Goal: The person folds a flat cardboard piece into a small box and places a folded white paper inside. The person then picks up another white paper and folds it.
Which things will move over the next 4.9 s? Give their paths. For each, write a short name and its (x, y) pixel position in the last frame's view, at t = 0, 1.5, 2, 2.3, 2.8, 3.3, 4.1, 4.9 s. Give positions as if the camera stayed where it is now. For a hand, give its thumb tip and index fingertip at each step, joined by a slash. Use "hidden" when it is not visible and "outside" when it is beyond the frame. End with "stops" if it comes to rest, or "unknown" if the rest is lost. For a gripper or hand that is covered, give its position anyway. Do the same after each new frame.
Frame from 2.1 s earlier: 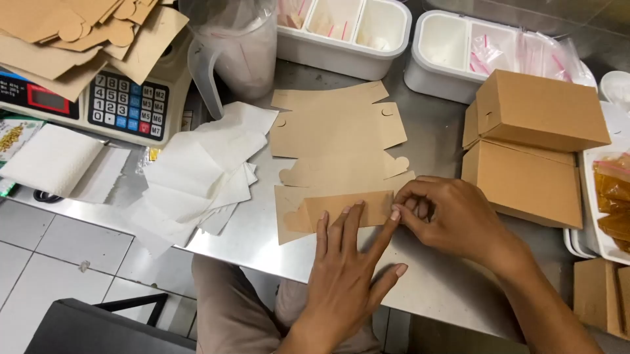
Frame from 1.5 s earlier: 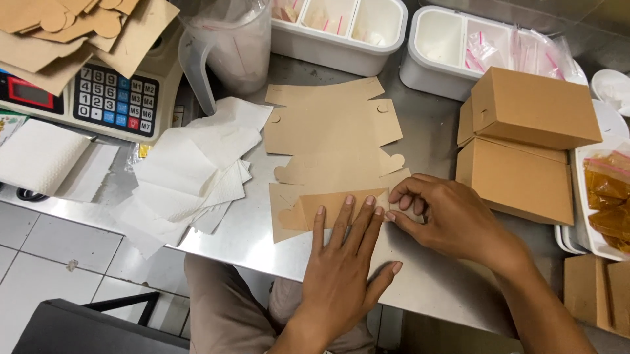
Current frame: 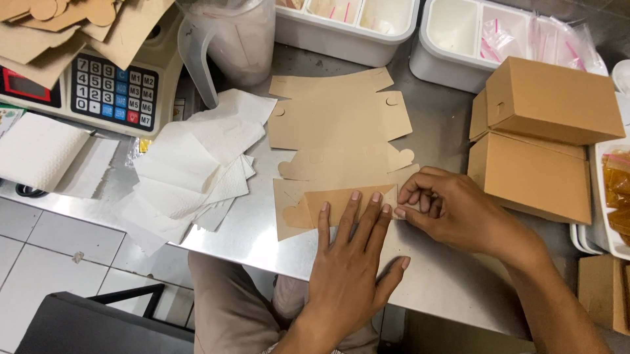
brown die-cut cardboard box blank: (341, 152) (350, 161) (356, 162) (355, 161) (354, 158) (353, 155) (350, 157) (355, 171)
left hand: (408, 259)/(388, 205) (316, 235)/(304, 218) (341, 241)/(314, 227) (339, 239)/(337, 229) (323, 211)/(313, 204) (333, 235)/(313, 203) (312, 204)/(310, 201) (322, 261)/(339, 257)
right hand: (402, 211)/(402, 209) (405, 205)/(360, 179) (413, 223)/(362, 195) (407, 224)/(341, 203) (406, 229)/(338, 212) (400, 220)/(338, 212) (394, 212)/(363, 192) (450, 227)/(402, 191)

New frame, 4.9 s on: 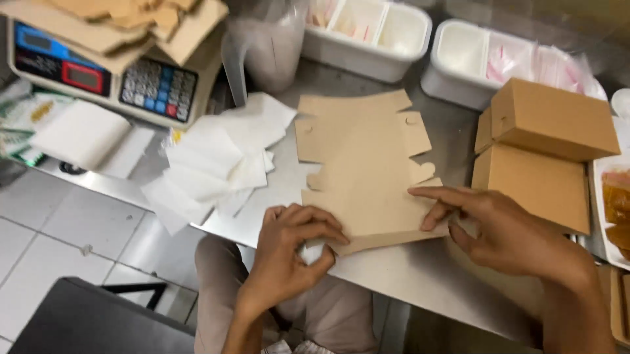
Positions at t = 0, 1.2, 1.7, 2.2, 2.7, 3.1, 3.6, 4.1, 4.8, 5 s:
brown die-cut cardboard box blank: (366, 169) (366, 182) (365, 180) (369, 178) (368, 164) (358, 155) (360, 158) (367, 166) (376, 157) (367, 162)
left hand: (331, 250)/(347, 246) (352, 248)/(336, 244) (355, 252)/(338, 249) (349, 277)/(346, 239) (338, 238)/(330, 208) (329, 217)/(319, 194) (334, 230)/(333, 208) (330, 244)/(355, 216) (370, 203)/(372, 198) (360, 203)/(364, 197)
right hand: (452, 227)/(409, 191) (428, 248)/(401, 222) (424, 246)/(424, 252) (428, 242)/(405, 246) (443, 234)/(423, 224) (420, 221)/(419, 192) (344, 245)/(350, 215) (421, 215)/(407, 213) (413, 204)/(413, 198) (411, 218)/(413, 224)

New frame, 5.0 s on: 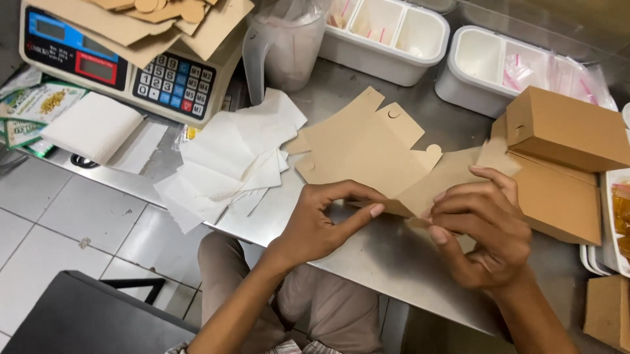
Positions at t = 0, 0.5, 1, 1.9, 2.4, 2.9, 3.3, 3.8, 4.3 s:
brown die-cut cardboard box blank: (389, 167) (377, 167) (375, 169) (377, 166) (374, 167) (379, 172) (389, 173) (406, 184) (439, 172)
left hand: (380, 208)/(384, 202) (389, 224)/(397, 218) (390, 229)/(394, 226) (391, 228)/(400, 220) (394, 230)/(403, 226) (393, 229)/(408, 204) (390, 227)/(408, 209) (344, 252)/(341, 249) (309, 188)/(355, 171)
right hand: (433, 225)/(433, 231) (404, 227)/(405, 226) (401, 239)/(409, 239) (402, 237)/(408, 236) (396, 235)/(410, 241) (476, 198)/(458, 190) (500, 166)/(496, 154) (497, 186)/(528, 123) (480, 209)/(493, 209)

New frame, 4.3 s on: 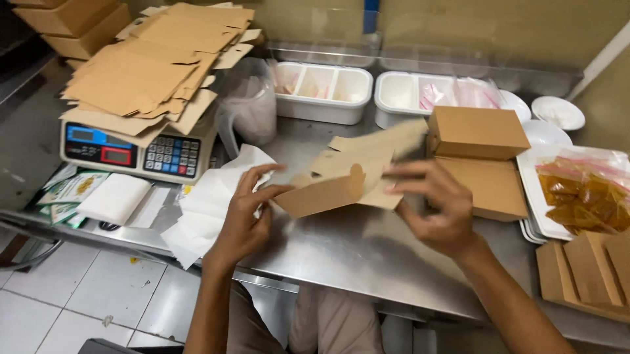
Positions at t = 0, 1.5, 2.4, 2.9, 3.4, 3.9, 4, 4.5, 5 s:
brown die-cut cardboard box blank: (349, 177) (312, 185) (316, 176) (314, 176) (315, 177) (316, 173) (316, 173) (289, 168) (342, 165)
left hand: (265, 207)/(294, 188) (292, 221)/(270, 231) (294, 214)/(289, 214) (303, 218)/(292, 215) (302, 224)/(292, 212) (303, 218)/(289, 205) (301, 217)/(292, 208) (272, 214)/(264, 205) (312, 240)/(309, 228)
right hand: (385, 197)/(387, 194) (304, 204)/(301, 214) (304, 197)/(301, 208) (298, 203)/(298, 214) (301, 201)/(296, 206) (301, 200)/(298, 203) (304, 197)/(302, 200) (344, 168)/(350, 192) (374, 190)/(375, 180)

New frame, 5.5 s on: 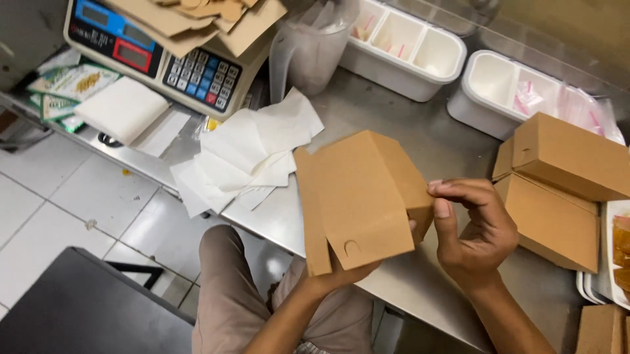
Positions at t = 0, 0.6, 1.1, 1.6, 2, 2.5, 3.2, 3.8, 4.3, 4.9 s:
brown die-cut cardboard box blank: (359, 197) (384, 175) (382, 184) (373, 185) (379, 184) (375, 182) (469, 174) (434, 167) (399, 173) (398, 175)
left hand: (408, 231)/(404, 211) (414, 202)/(411, 198) (418, 196)/(416, 186) (367, 182)/(367, 173) (416, 190)/(412, 171) (406, 198)/(398, 172) (416, 231)/(410, 208) (434, 231)/(451, 226) (403, 208)/(401, 198) (409, 215)/(405, 216)
right hand: (442, 198)/(441, 191) (428, 199)/(444, 187) (448, 194)/(456, 194) (451, 195)/(462, 198) (446, 199)/(454, 196) (400, 238)/(445, 171) (512, 187)/(526, 184) (518, 177)/(512, 173) (449, 224)/(444, 207) (438, 210)/(451, 213)

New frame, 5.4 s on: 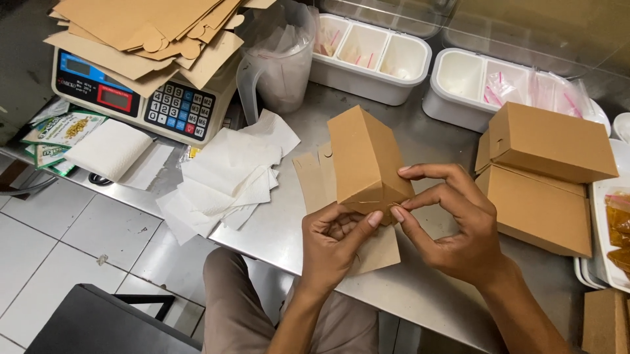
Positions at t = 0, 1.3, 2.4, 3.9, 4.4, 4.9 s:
brown die-cut cardboard box blank: (362, 179) (366, 196) (361, 190) (355, 191) (389, 189) (405, 203)
left hand: (378, 217)/(377, 204) (368, 243)/(370, 224) (364, 239)/(365, 227) (368, 233)/(370, 224) (398, 243)/(403, 221) (373, 256)/(360, 266)
right hand: (395, 207)/(406, 208) (396, 249)/(409, 142) (395, 223)/(406, 213) (384, 220)/(390, 217) (477, 158)/(469, 135) (471, 155)/(473, 129)

